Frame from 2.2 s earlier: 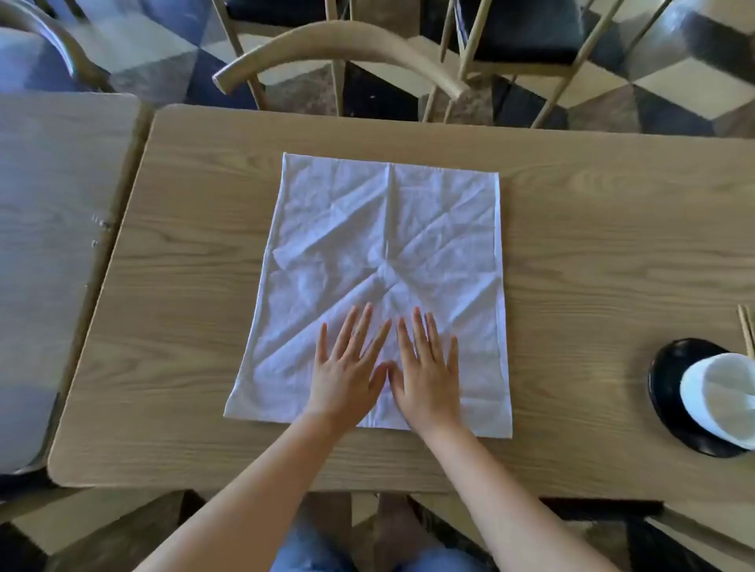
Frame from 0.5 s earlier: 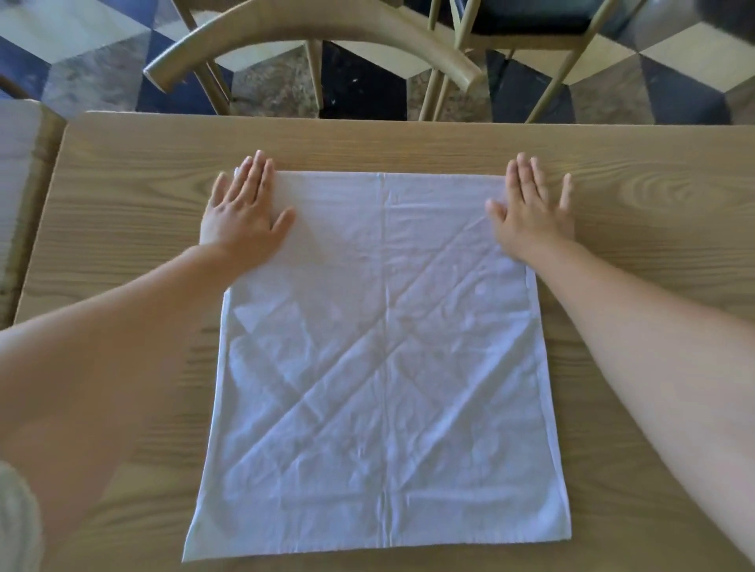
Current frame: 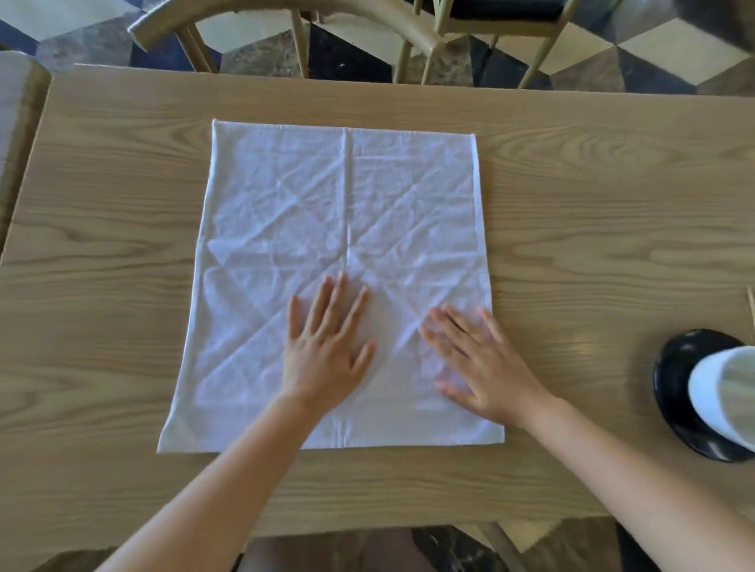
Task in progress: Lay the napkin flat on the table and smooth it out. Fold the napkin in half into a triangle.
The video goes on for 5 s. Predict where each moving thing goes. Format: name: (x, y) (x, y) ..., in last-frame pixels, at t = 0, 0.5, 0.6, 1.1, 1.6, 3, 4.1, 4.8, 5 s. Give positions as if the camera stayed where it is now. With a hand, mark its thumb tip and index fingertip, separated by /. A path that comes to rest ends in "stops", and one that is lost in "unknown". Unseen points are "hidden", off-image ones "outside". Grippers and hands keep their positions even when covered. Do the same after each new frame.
white cloth napkin: (342, 277) (340, 281) (341, 280) (331, 278) (275, 242) (286, 232) stops
left hand: (370, 343)/(362, 294) (433, 439)/(419, 375) (435, 445)/(417, 378) (345, 377)/(343, 369) (201, 242)/(200, 248) (263, 208)/(248, 159) (230, 379)/(214, 327) (306, 245)/(301, 200) (272, 236)/(256, 193)
right hand: (433, 378)/(424, 325) (501, 420)/(472, 394) (502, 398)/(474, 390) (416, 280)/(412, 278) (250, 146)/(253, 151) (396, 202)/(422, 167) (378, 220)/(392, 182) (397, 255)/(423, 216) (434, 247)/(470, 213)

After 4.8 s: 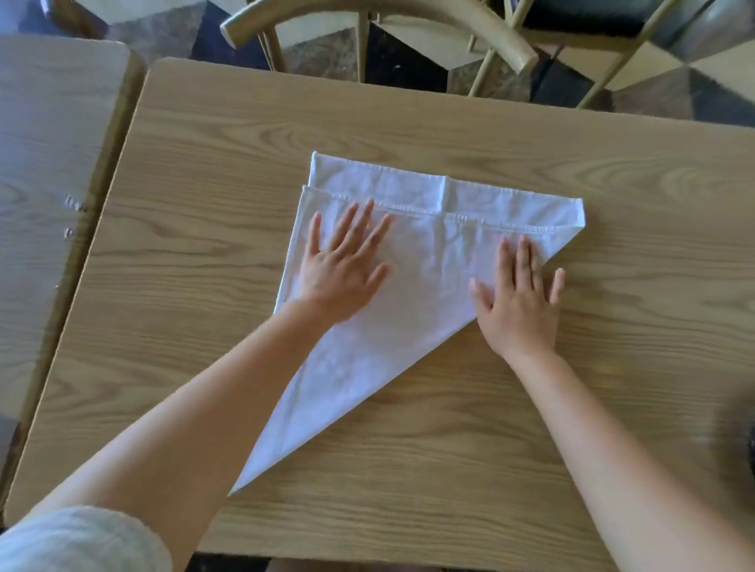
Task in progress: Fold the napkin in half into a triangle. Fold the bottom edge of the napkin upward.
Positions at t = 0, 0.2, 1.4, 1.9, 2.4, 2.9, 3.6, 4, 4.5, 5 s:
white cloth napkin: (389, 289) (389, 289) (376, 295) (375, 300) (375, 300) (376, 301) (399, 332) (421, 385) (418, 391) (385, 371)
left hand: (387, 262)/(383, 214) (354, 249)/(337, 202) (341, 198)/(352, 207) (436, 242)/(432, 199) (381, 235)/(378, 190) (380, 202)/(343, 166) (450, 258)/(432, 198) (483, 309)/(461, 241) (438, 308)/(420, 260) (430, 312)/(423, 257)
right hand: (476, 281)/(505, 242) (517, 276)/(556, 242) (558, 243)/(531, 236) (483, 219)/(484, 201) (508, 234)/(536, 201) (553, 245)/(570, 225) (596, 394)/(604, 404) (634, 485)/(639, 464) (571, 383)/(551, 382) (433, 247)/(435, 252)

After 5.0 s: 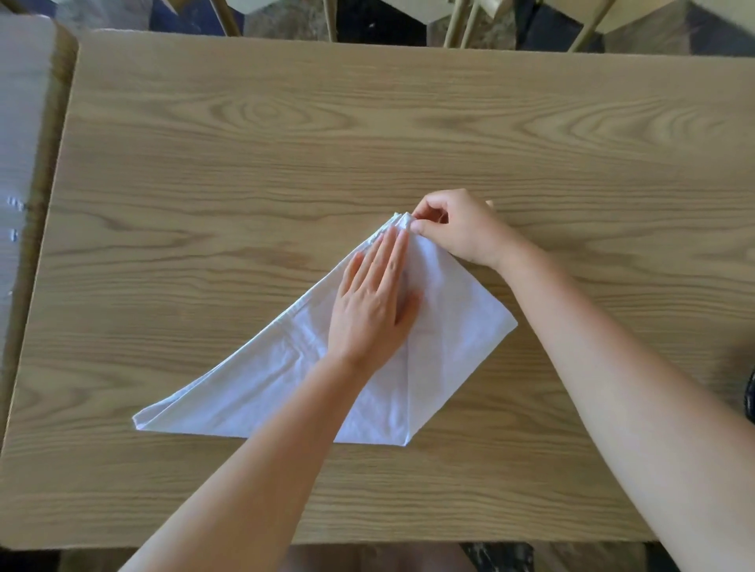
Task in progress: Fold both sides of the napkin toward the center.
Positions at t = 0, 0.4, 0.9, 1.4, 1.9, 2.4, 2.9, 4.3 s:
white cloth napkin: (366, 354) (365, 353) (367, 349) (367, 349) (367, 349) (367, 349) (354, 349) (397, 329)
left hand: (410, 289)/(397, 231) (408, 287)/(401, 239) (414, 276)/(415, 228) (426, 286)/(419, 226) (420, 283)/(416, 224) (298, 375)/(284, 325) (192, 418)/(156, 399) (374, 333)/(369, 280)
right hand: (407, 219)/(410, 225) (413, 218)/(423, 210) (438, 340)/(450, 290) (415, 426)/(397, 378) (424, 445)/(406, 395) (365, 340)/(364, 291) (365, 341)/(364, 292) (390, 228)/(386, 211)

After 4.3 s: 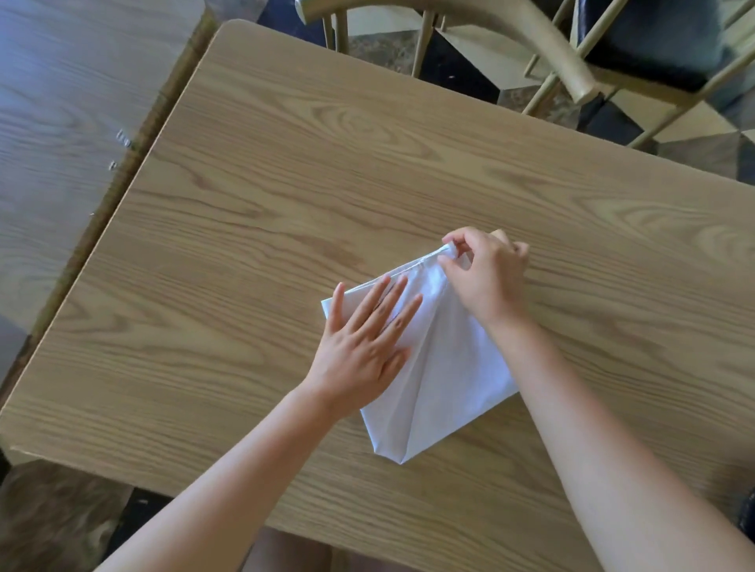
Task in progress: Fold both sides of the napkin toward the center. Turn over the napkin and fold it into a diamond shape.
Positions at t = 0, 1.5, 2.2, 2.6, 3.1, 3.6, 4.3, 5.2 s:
white cloth napkin: (425, 348) (426, 353) (423, 353) (438, 341) (548, 246) (454, 318) (441, 396) (441, 396)
left hand: (403, 346)/(411, 296) (405, 428)/(427, 367) (380, 273)/(390, 267) (401, 271)/(410, 254) (439, 236)/(460, 228) (437, 344)/(445, 284) (429, 451)/(434, 371) (390, 421)/(396, 428)
right hand: (443, 256)/(444, 240) (434, 284)/(452, 232) (467, 300)/(482, 304) (488, 290)/(493, 292) (600, 287)/(605, 274) (468, 334)/(483, 285) (457, 419)/(472, 365) (491, 450)/(472, 454)

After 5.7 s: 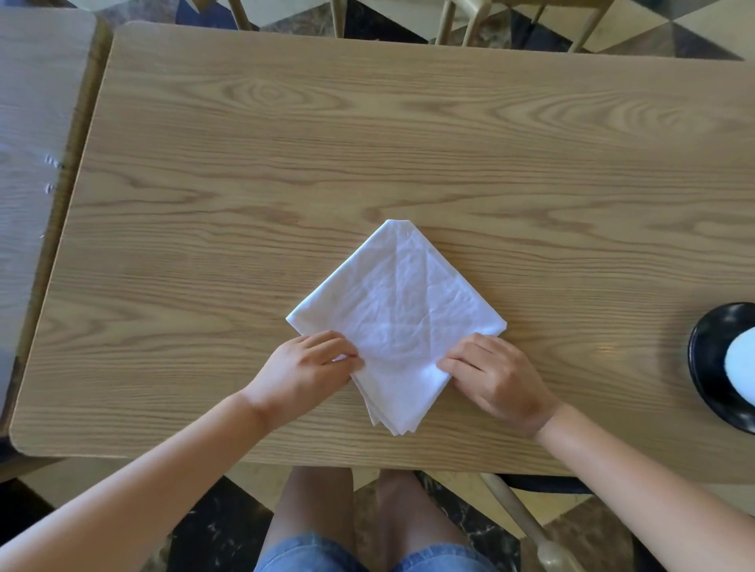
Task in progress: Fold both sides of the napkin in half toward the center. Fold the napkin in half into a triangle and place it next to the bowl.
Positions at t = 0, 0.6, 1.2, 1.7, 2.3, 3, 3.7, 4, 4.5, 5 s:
white cloth napkin: (398, 324) (396, 279) (398, 280) (398, 280) (398, 280) (396, 276) (391, 271) (379, 269) (371, 266) (360, 266)
left hand: (347, 359)/(357, 364) (353, 260)/(354, 255) (356, 262)/(355, 229) (394, 280)/(392, 243) (363, 288)/(370, 240) (420, 197)/(391, 251) (419, 226)/(397, 247) (413, 236)/(411, 240) (401, 232)/(383, 234) (336, 251)/(347, 212)
right hand: (457, 354)/(444, 360) (447, 267)/(447, 267) (460, 263)/(470, 233) (403, 283)/(412, 242) (451, 300)/(468, 257) (475, 311)/(482, 302) (441, 302)/(448, 290) (405, 293)/(401, 276) (325, 283)/(324, 270) (395, 247)/(411, 209)

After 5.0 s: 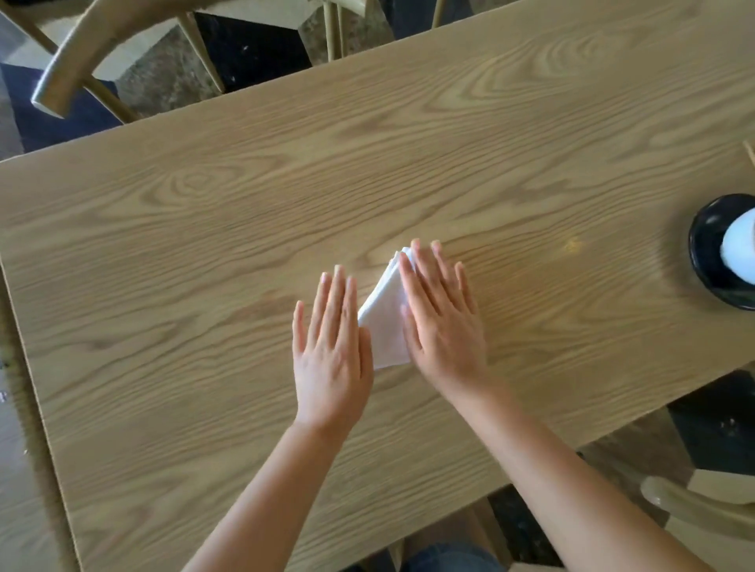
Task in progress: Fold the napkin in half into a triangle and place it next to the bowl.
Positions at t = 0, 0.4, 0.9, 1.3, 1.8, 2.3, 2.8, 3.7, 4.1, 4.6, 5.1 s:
white cloth napkin: (387, 328) (387, 328) (387, 328) (387, 328) (379, 330) (407, 329) (474, 390) outside outside outside outside
left hand: (354, 325)/(345, 280) (371, 346)/(364, 302) (363, 389)/(354, 330) (358, 327)/(352, 309) (365, 324)/(375, 321) (386, 333)/(391, 304) (448, 381)/(453, 353) outside outside outside outside
right hand: (411, 296)/(408, 251) (378, 308)/(368, 265) (393, 329)/(376, 270) (407, 341)/(405, 295) (405, 350)/(401, 297) (441, 325)/(435, 328) (504, 390)/(504, 382) outside outside outside outside

